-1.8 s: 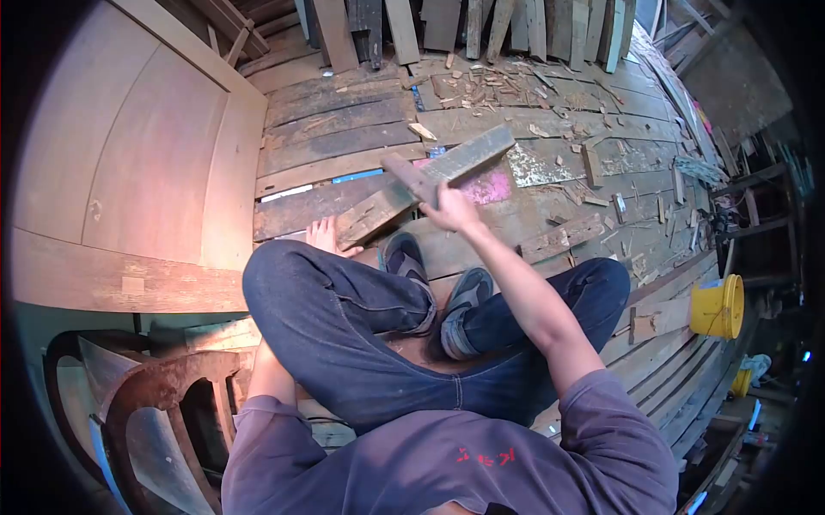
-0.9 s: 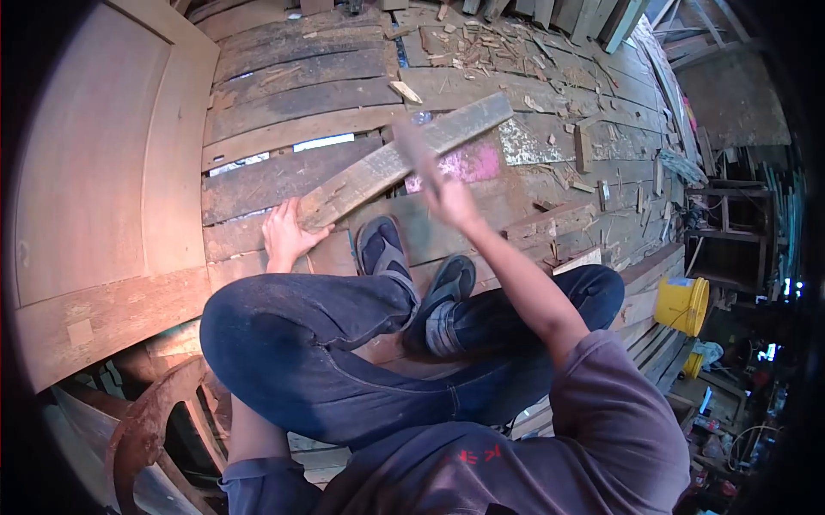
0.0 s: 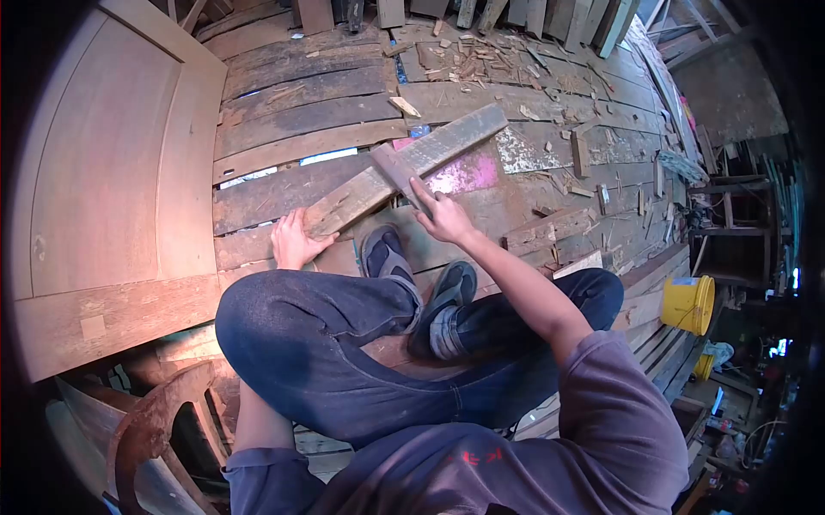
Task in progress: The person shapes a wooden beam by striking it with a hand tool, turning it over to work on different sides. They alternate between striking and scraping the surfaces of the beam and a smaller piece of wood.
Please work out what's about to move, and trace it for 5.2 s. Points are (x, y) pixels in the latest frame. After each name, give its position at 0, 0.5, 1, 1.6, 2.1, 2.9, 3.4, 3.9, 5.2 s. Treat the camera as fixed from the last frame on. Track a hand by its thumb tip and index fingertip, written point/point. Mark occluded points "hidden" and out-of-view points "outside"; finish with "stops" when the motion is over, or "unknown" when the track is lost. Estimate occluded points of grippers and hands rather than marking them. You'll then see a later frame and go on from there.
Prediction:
long weathered wooden beam: (412, 160) (400, 167) (398, 172) (397, 169) (399, 162) (387, 175) stops
flat wooden scraping tool: (402, 178) (484, 141) (434, 153) (437, 149) (448, 148) (436, 148) (433, 144) stops
left hand: (333, 236)/(302, 210) (335, 236)/(302, 209) (333, 233)/(306, 206) (334, 237)/(302, 207) (334, 237)/(302, 206) (432, 245)/(430, 237) (443, 249)/(427, 248) (430, 248)/(424, 248) (432, 247)/(430, 241)
right hand: (421, 209)/(416, 172) (512, 159)/(518, 130) (453, 180)/(463, 160) (453, 170)/(466, 148) (465, 174)/(477, 154) (450, 171)/(464, 161) (444, 172)/(459, 157) stops

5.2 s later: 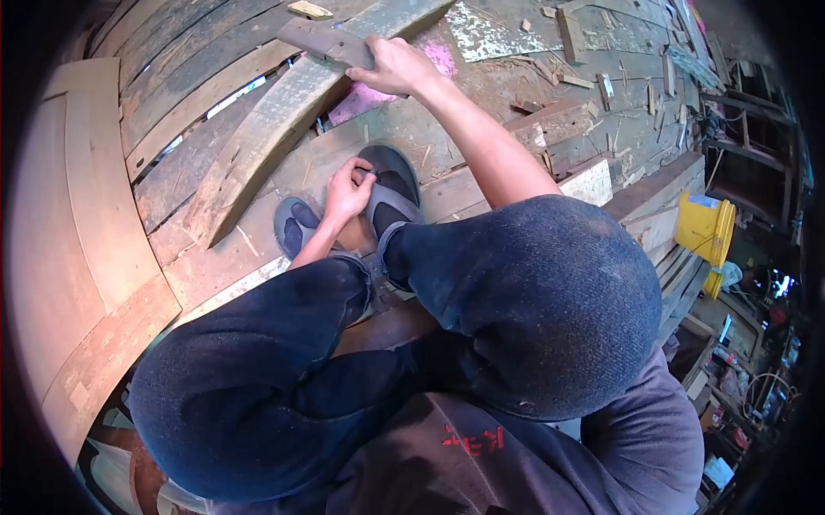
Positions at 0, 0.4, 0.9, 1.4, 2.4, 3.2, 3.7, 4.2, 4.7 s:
long weathered wooden beam: (302, 93) (302, 93) (302, 93) (302, 93) (312, 87) (316, 85) stops
flat wooden scraping tool: (330, 45) (329, 43) (329, 45) (327, 47) (375, 36) (370, 41) (395, 23) (433, 5) outside
left hand: (371, 177)/(368, 169) (362, 180)/(362, 170) (354, 166)/(348, 162) (348, 169)/(342, 158) (198, 166)/(203, 184) stops
right hand: (352, 75)/(375, 51) (350, 76)/(373, 51) (350, 76)/(374, 52) (349, 75)/(375, 52) (386, 82)/(385, 37) (390, 79)/(387, 38) (411, 60)/(412, 24) (441, 40)/(447, 11) (447, 36)/(456, 14)

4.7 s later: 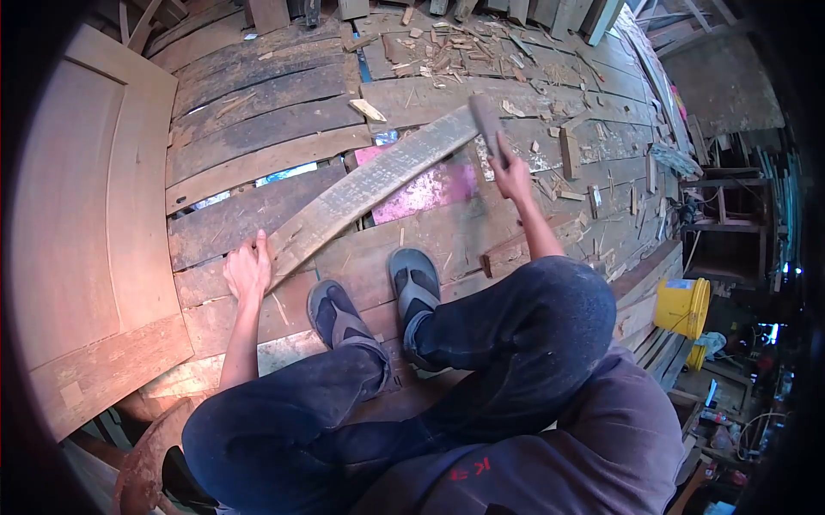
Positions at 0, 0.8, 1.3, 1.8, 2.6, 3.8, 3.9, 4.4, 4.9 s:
flat wooden scraping tool: (490, 129) (420, 169) (457, 144) (483, 136) (440, 151) (392, 181) (395, 184) (399, 176) (454, 166)
right hand: (480, 163)/(488, 143) (442, 204)/(442, 168) (466, 176)/(468, 151) (477, 169)/(485, 150) (456, 183)/(459, 153) (416, 220)/(409, 189) (425, 218)/(417, 184) (424, 215)/(414, 178) (470, 198)/(474, 160)

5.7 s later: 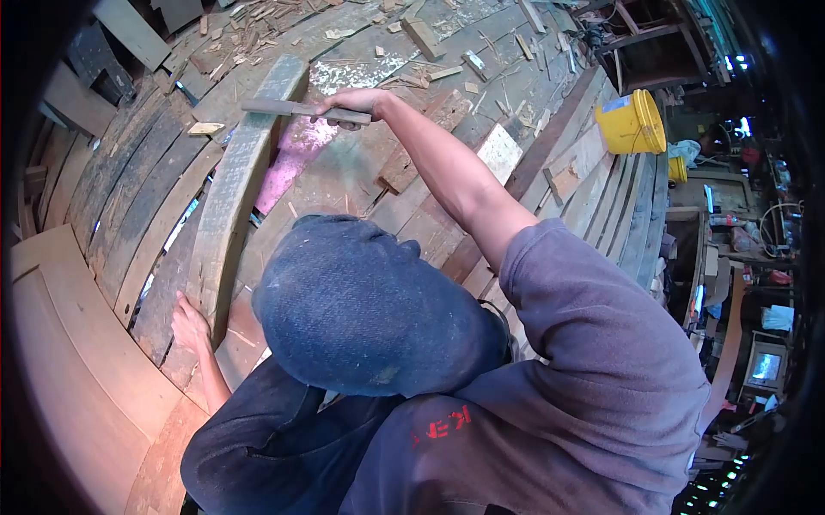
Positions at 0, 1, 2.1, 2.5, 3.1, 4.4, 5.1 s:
long weathered wooden beam: (240, 178) (237, 182) (222, 203) stops
flat wooden scraping tool: (304, 111) (302, 103) (286, 107) (277, 138) (273, 123) (246, 195) (256, 171)
right hand: (318, 110)/(315, 121) (317, 99)/(302, 123) (281, 121)/(308, 103) (287, 153)/(300, 129) (275, 140)/(295, 124) (272, 205)/(283, 177) (266, 189)/(283, 168)

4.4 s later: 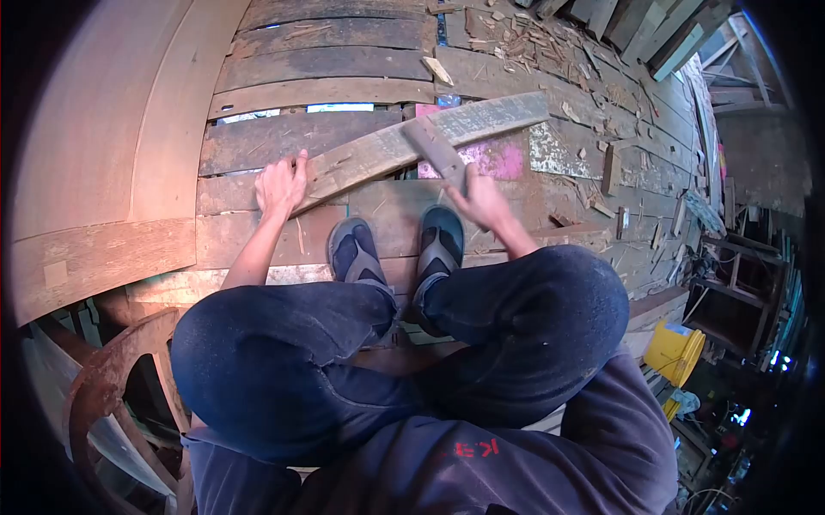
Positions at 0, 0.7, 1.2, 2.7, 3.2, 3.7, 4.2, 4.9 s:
long weathered wooden beam: (415, 139) (418, 138) (401, 149) (427, 136) (430, 131) (419, 109) (474, 123) (464, 128)
flat wooden scraping tool: (438, 154) (459, 147) (440, 164) (472, 166) (519, 165) (516, 141) (526, 169) (428, 160)
left hand: (304, 152)/(293, 167) (303, 152)/(291, 168) (306, 217)/(273, 177) (320, 195)/(294, 162) (321, 195)/(295, 160) (315, 184)/(284, 153) (385, 177)/(356, 137) (362, 188)/(336, 144)
right hand: (451, 183)/(474, 174) (455, 167)/(476, 167) (447, 200)/(463, 169) (470, 204)/(493, 169) (518, 160)/(507, 169) (518, 134)/(506, 144) (522, 159)/(518, 169) (432, 197)/(445, 153)

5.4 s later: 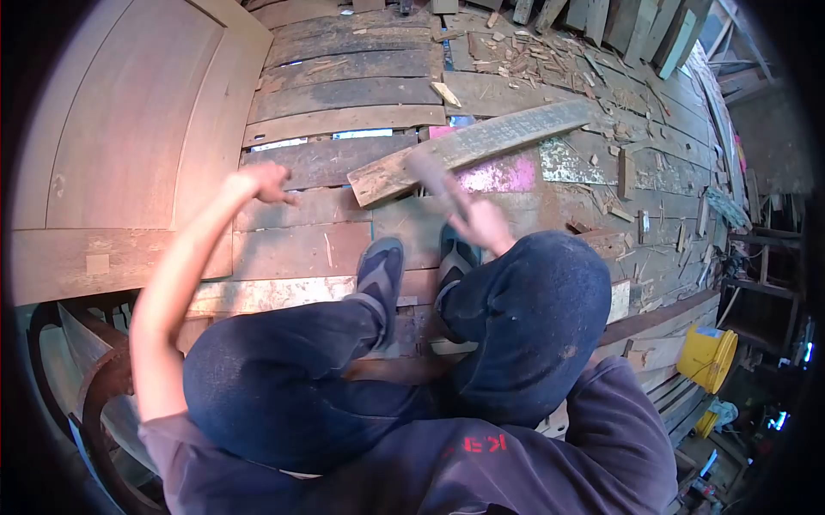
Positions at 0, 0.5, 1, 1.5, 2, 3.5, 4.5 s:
flat wooden scraping tool: (441, 184) (484, 154) (414, 186) (448, 163) (442, 164) (422, 186) (445, 179)
left hand: (295, 205)/(287, 176) (315, 167)/(307, 152) (308, 170)/(301, 157) (308, 183)/(300, 175) (301, 206)/(294, 195) (310, 205)/(305, 193) (311, 212)/(306, 197)
right hand: (454, 216)/(456, 173) (477, 180)/(501, 150) (425, 221)/(429, 180) (452, 196)/(461, 156) (440, 196)/(456, 157) (441, 217)/(436, 176) (452, 209)/(476, 172)

